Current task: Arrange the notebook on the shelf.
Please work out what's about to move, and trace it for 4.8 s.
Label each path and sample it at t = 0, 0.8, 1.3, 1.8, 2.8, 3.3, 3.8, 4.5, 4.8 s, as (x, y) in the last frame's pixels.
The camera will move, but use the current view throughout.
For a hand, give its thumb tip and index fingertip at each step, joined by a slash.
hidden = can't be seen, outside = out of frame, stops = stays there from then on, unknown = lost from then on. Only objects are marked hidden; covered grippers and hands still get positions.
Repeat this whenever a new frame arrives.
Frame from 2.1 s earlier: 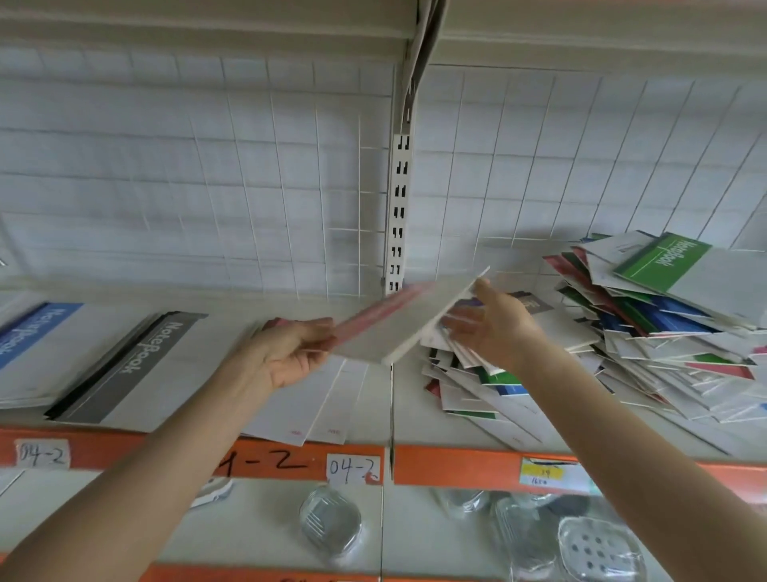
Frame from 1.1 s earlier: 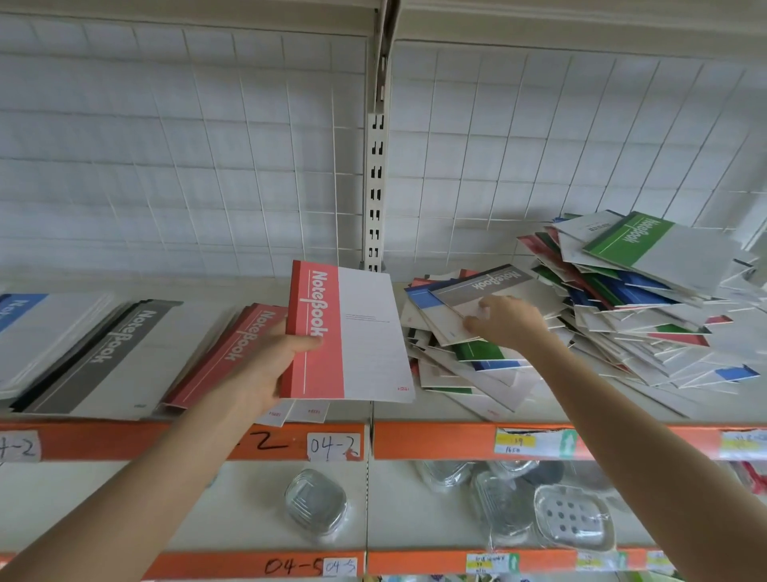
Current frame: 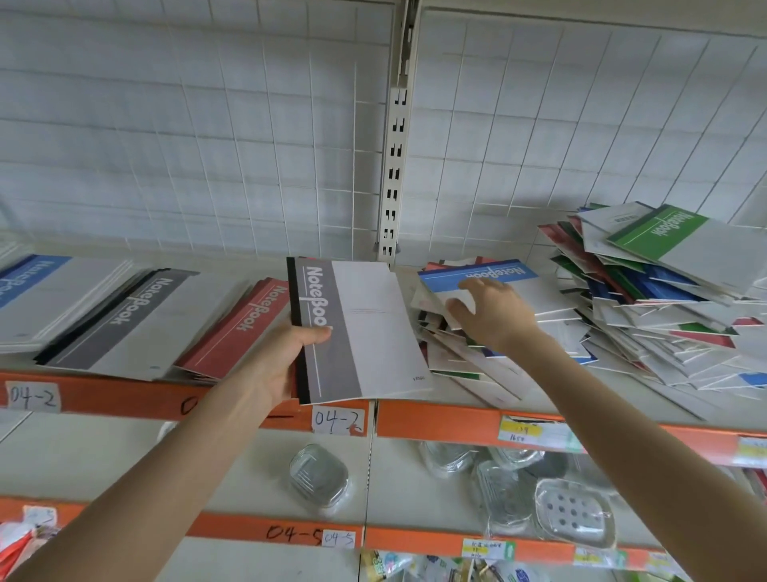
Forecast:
gray and white notebook: (357, 329) (370, 367) hidden hidden hidden hidden hidden hidden hidden
blue and white notebook: (497, 292) (380, 319) (346, 327) (334, 315) (273, 364) outside outside outside (8, 251)
green and white notebook: hidden (498, 295) (497, 292) (474, 278) (299, 289) (63, 331) outside outside outside
left hand: (336, 333)/(336, 318) (333, 296)/(344, 312) (315, 326)/(319, 321) (309, 281)/(312, 293) (263, 281)/(263, 261) outside outside outside outside
right hand: (450, 300)/(460, 283) (450, 344)/(424, 338) (435, 312)/(453, 302) (481, 309)/(467, 302) (336, 311)/(329, 299) (112, 341)/(110, 323) outside (19, 245)/(4, 227) (18, 238)/(25, 222)

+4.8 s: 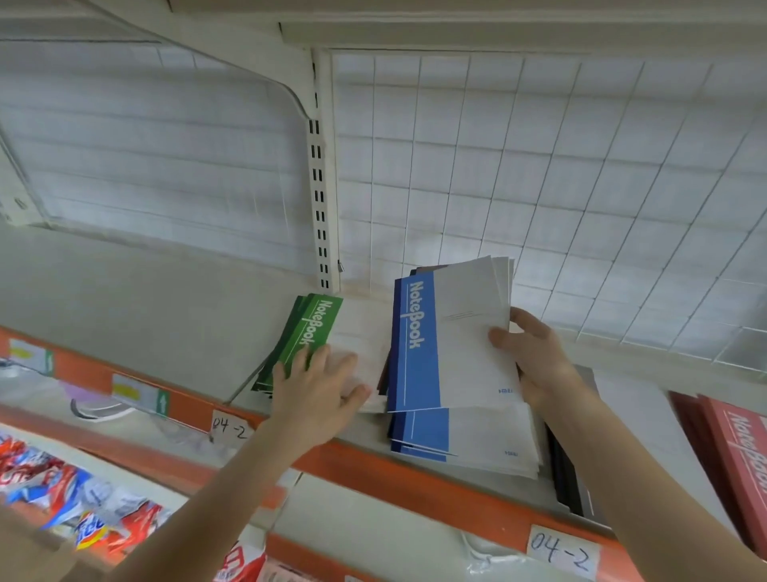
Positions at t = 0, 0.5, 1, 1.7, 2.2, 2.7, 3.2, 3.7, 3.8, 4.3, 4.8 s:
gray and white notebook: hidden hidden (643, 431) (686, 446) (764, 464) (621, 445) (626, 449) stops
blue and white notebook: (453, 336) (494, 360) (500, 376) (452, 374) stops
left hand: (366, 382)/(356, 351) (462, 392)/(445, 348) (467, 399)/(446, 351) (640, 437)/(607, 439) (719, 492)/(678, 447) (618, 463)/(569, 445) outside/(712, 439) outside outside outside outside
right hand: (486, 330)/(484, 310) (534, 370)/(533, 344) (684, 456)/(679, 422) outside/(751, 436) outside outside outside outside outside outside outside

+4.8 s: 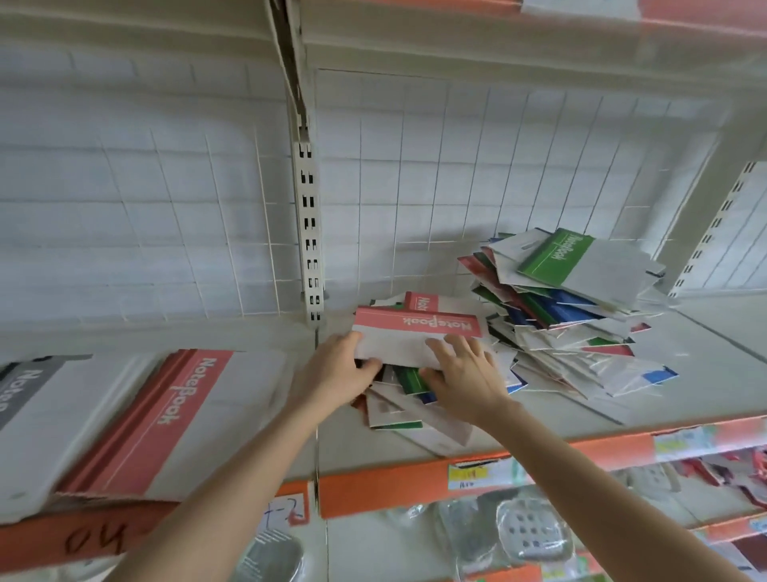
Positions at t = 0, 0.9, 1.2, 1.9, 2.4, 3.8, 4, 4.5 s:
red and white notebook: (417, 336) (367, 379) (343, 390) (349, 381) (336, 438) (307, 468) (314, 472) (317, 470)
red and white notebook: (437, 304) (437, 304) (437, 321) (412, 332) (323, 370) (273, 442) (276, 445) (281, 442)
green and white notebook: hidden (395, 319) (395, 319) (421, 334) (437, 343) (316, 400) (321, 402) (327, 402)
left hand: (376, 357)/(360, 342) (329, 355)/(348, 373) (310, 381)/(313, 363) (310, 365)/(311, 362) (308, 384)/(300, 373) (290, 400)/(289, 392) (294, 399)/(294, 390) (297, 393)/(299, 385)
right hand: (422, 363)/(426, 334) (406, 374)/(387, 361) (421, 356)/(424, 330) (437, 380)/(420, 363) (392, 368)/(409, 351) (412, 387)/(430, 366) (415, 388)/(430, 375) (426, 376)/(435, 378)

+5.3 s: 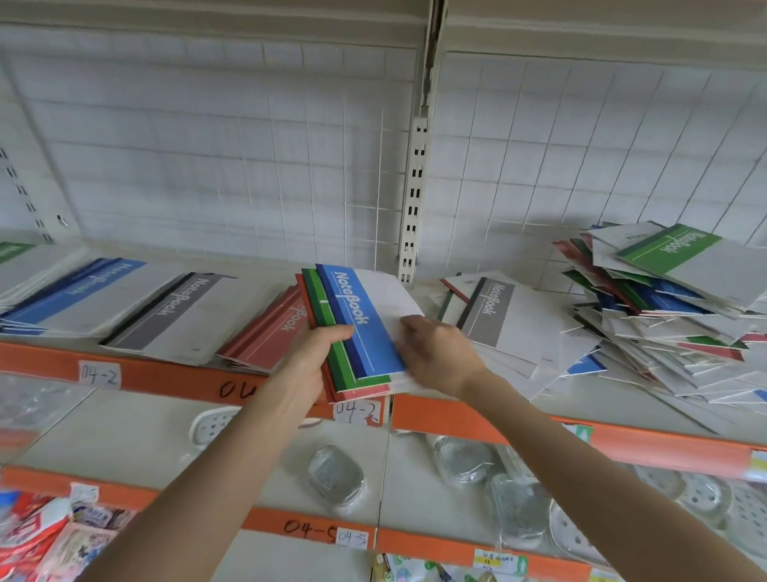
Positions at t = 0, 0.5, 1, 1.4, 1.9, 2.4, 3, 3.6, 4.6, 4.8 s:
red and white notebook: (357, 394) (198, 390) outside outside outside (17, 325) hidden hidden hidden hidden
red and white notebook: hidden hidden hidden hidden hidden hidden (89, 252) (80, 261) (156, 279) (192, 275)
green and white notebook: (339, 360) (201, 373) (31, 329) (54, 317) (9, 290) (123, 275) (58, 265) (58, 277) stops
blue and white notebook: (374, 322) (220, 297) (43, 303) (100, 293) (113, 296) (104, 299) (93, 304) stops
left hand: (357, 333)/(352, 324) (163, 312)/(165, 307) outside outside outside outside outside (2, 298)/(15, 282) (135, 299)/(145, 264) (171, 296)/(166, 260)
right hand: (397, 338)/(400, 333) (247, 318)/(244, 304) (69, 322)/(60, 318) (103, 312)/(122, 304) (111, 309)/(138, 300) (87, 267)/(79, 270) (121, 256)/(107, 249) (121, 262)/(104, 257) (186, 299)/(174, 285) (230, 299)/(214, 286)

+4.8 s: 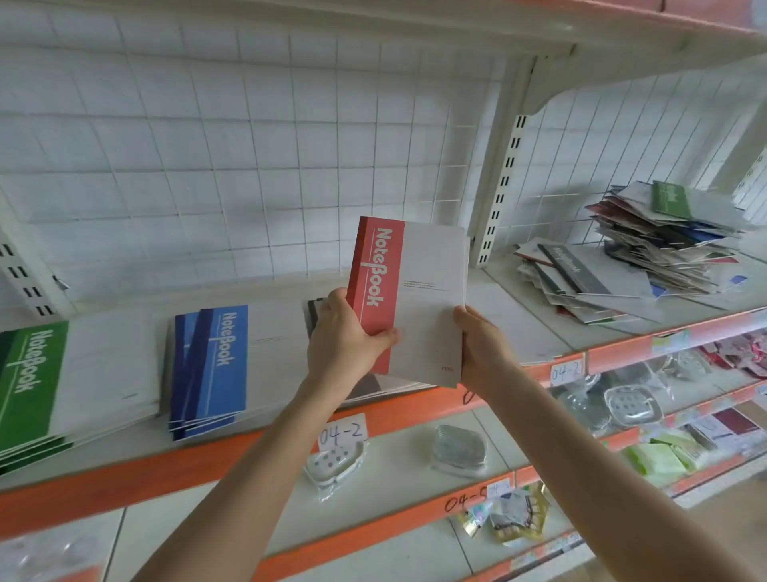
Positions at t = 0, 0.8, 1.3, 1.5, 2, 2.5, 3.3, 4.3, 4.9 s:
red and white notebook: hidden (576, 292) (599, 283) (544, 302) (498, 319) stops
red and white notebook: (407, 300) (488, 304) (492, 320) (470, 319) hidden hidden hidden hidden hidden
gray and white notebook: (599, 270) (599, 270) (599, 270) (599, 270) (599, 270) (599, 270) (583, 270) (547, 287) (558, 291)
red and white notebook: hidden hidden hidden hidden (540, 252) (540, 252) (540, 252) (567, 263) (580, 227)
left hand: (402, 327)/(350, 293) (485, 325)/(441, 293) (487, 324)/(454, 309) (477, 328)/(442, 315) (483, 346)/(457, 326) (569, 331)/(546, 314) (594, 283)/(569, 275) (555, 292)/(551, 288) (569, 286)/(563, 290)
right hand: (452, 313)/(436, 305) (579, 297)/(580, 299) (611, 287)/(614, 288) (561, 309)/(549, 297) (534, 331)/(528, 315) (602, 326)/(603, 310) (610, 294)/(600, 282) (590, 279)/(590, 281) (642, 226)/(636, 231)

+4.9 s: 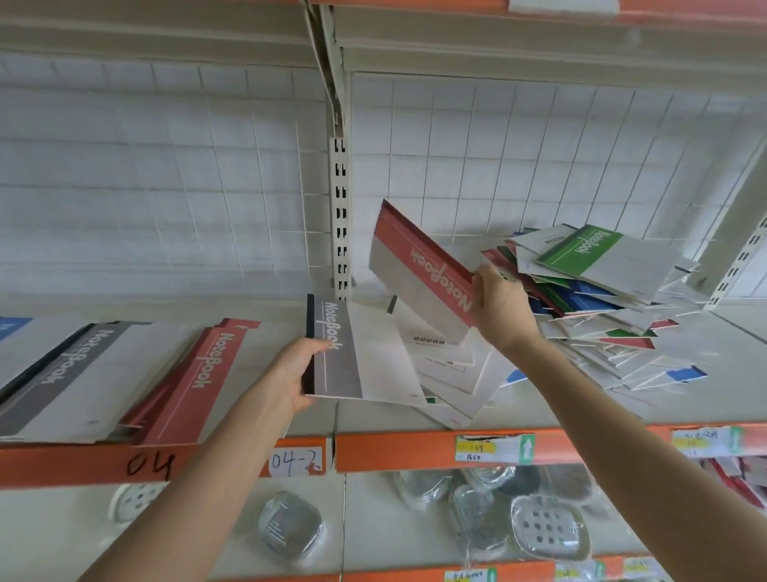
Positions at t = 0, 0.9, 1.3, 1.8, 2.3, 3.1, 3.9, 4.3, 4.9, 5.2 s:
gray and white notebook: (360, 350) (356, 338) (315, 361) (272, 384) hidden hidden hidden hidden hidden hidden
red and white notebook: (425, 274) (380, 410) (329, 361) (334, 342) (309, 351) (291, 316) (254, 307) (252, 306) (285, 326) (274, 333)
green and white notebook: (431, 336) (431, 336) (431, 336) (426, 320) (374, 259) (274, 367) (268, 339) (264, 341) (235, 362) (244, 332)
blue and white notebook: hidden hidden hidden hidden (427, 337) (427, 337) (427, 338) (412, 306) (317, 416) (256, 402)
left hand: (338, 345)/(339, 350) (368, 342)/(375, 374) (307, 342)/(310, 348) (301, 332)/(303, 336) (274, 327)/(278, 336) (275, 348)/(284, 348) (263, 339)/(271, 343) (259, 334)/(265, 342) (267, 346)/(272, 375) (266, 388)/(272, 385)
right hand: (470, 278)/(475, 285) (383, 298)/(385, 309) (421, 317)/(424, 311) (415, 345)/(422, 340) (465, 215)/(458, 225) (379, 295)/(384, 308) (377, 352)/(414, 350) (430, 304)/(437, 315) (369, 319)/(373, 338) (380, 318)/(387, 325)

